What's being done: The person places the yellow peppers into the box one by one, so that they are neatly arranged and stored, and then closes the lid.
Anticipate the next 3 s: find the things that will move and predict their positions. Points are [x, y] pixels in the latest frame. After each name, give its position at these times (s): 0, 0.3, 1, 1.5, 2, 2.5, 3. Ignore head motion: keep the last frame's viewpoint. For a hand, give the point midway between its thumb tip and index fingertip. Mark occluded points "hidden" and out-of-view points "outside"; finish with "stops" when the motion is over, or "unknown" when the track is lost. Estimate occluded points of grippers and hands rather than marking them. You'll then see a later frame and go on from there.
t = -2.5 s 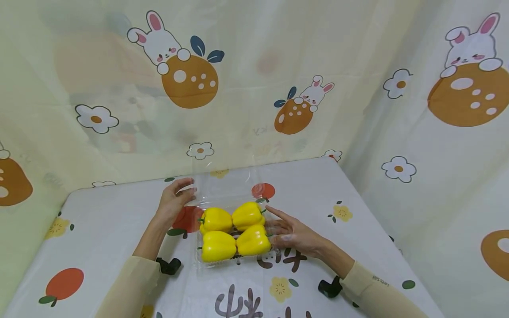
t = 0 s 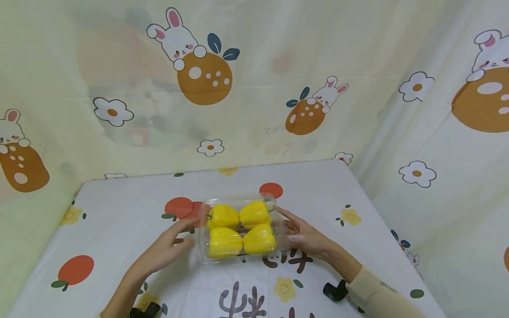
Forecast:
left hand: [209, 226] [212, 233] [212, 237] [212, 246] [213, 258] stops
right hand: [285, 222] [286, 222] [287, 225] [290, 221] [290, 242] [291, 249] [293, 250]

